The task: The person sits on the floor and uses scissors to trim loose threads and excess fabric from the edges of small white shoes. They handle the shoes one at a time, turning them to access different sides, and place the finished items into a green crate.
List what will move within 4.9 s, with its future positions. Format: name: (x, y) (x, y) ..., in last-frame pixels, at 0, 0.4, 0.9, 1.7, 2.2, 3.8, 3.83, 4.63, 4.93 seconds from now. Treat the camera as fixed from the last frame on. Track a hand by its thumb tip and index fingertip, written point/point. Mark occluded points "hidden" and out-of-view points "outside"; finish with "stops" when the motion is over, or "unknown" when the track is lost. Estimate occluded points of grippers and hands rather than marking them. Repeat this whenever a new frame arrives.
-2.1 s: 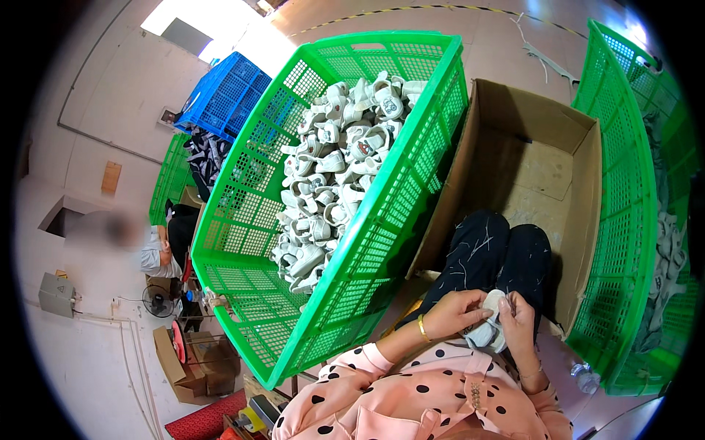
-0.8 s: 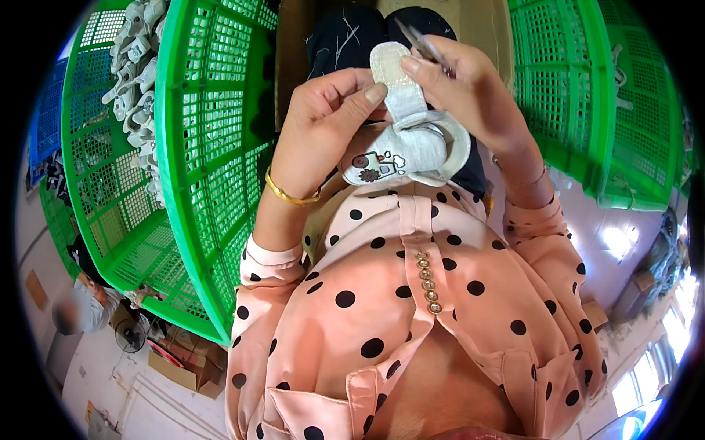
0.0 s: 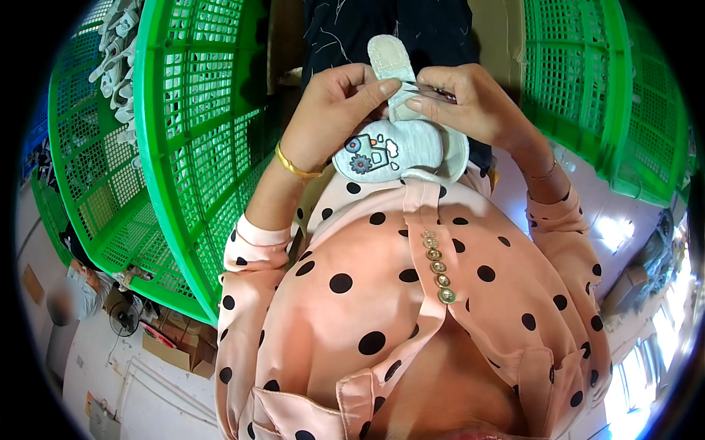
small white shoe with strap: (399, 137) (410, 152) (409, 151) (415, 113) (411, 100) (413, 122) (413, 122) (407, 41) (435, 21)
metal thread snips: (430, 92) (434, 106) (444, 110) (430, 90) (414, 72) (450, 83) (450, 84) (461, 61) (464, 60)
left hand: (394, 90)/(392, 99) (392, 126)/(385, 118) (386, 117)/(387, 105) (398, 101)/(392, 99) (378, 79)/(379, 72) (410, 94)/(413, 99) (408, 96)/(412, 101) (413, 79)/(398, 66) (432, 84)/(428, 55)
right hand: (412, 106)/(428, 99) (412, 119)/(429, 117) (419, 116)/(441, 124) (425, 97)/(435, 89) (415, 82)/(445, 70) (427, 98)/(421, 98) (427, 99)/(421, 99) (431, 70)/(439, 26) (439, 70)/(449, 38)

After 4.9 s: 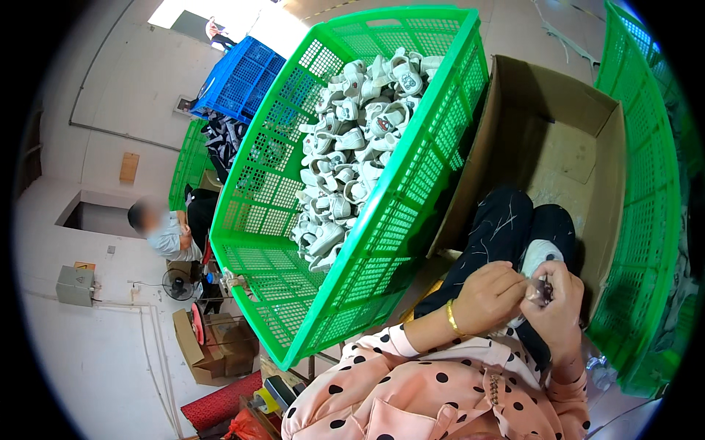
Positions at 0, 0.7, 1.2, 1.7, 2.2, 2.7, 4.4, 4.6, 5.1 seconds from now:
small white shoe with strap: (539, 262) (513, 298) (516, 321) (512, 323) stops
metal thread snips: (543, 289) (537, 271) (559, 291) (537, 299) (535, 302) (534, 305) stops
left hand: (524, 298)/(527, 282) (516, 277)/(506, 289) (523, 277)/(522, 292) (518, 282)/(516, 296) (514, 287)/(516, 297) (514, 290)/(519, 299) (508, 290)/(514, 295) (508, 290)/(516, 296) (509, 294)/(513, 301)
right hand: (529, 292)/(539, 276) (523, 266)/(526, 271) (545, 299)/(570, 299) (527, 307)/(557, 312) (525, 311)/(553, 314) (522, 314)/(550, 318) (518, 318)/(545, 323) (517, 318)/(544, 322) (517, 316)/(533, 320)

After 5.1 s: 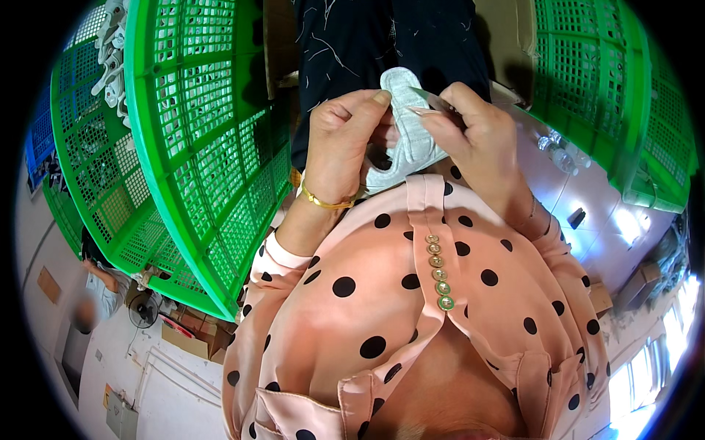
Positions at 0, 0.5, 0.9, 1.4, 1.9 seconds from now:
small white shoe with strap: (408, 139) (424, 134) (421, 116) (412, 119) (411, 117)
metal thread snips: (436, 104) (457, 84) (458, 74) (426, 98) (413, 93)
left hand: (383, 95)/(397, 101) (403, 97)/(406, 88) (390, 91)/(385, 90) (390, 88)/(388, 81) (385, 93)/(375, 89)
right hand: (413, 123)/(443, 118) (421, 87)/(433, 95) (428, 79)/(447, 76) (415, 114)/(459, 105) (408, 104)/(449, 99)

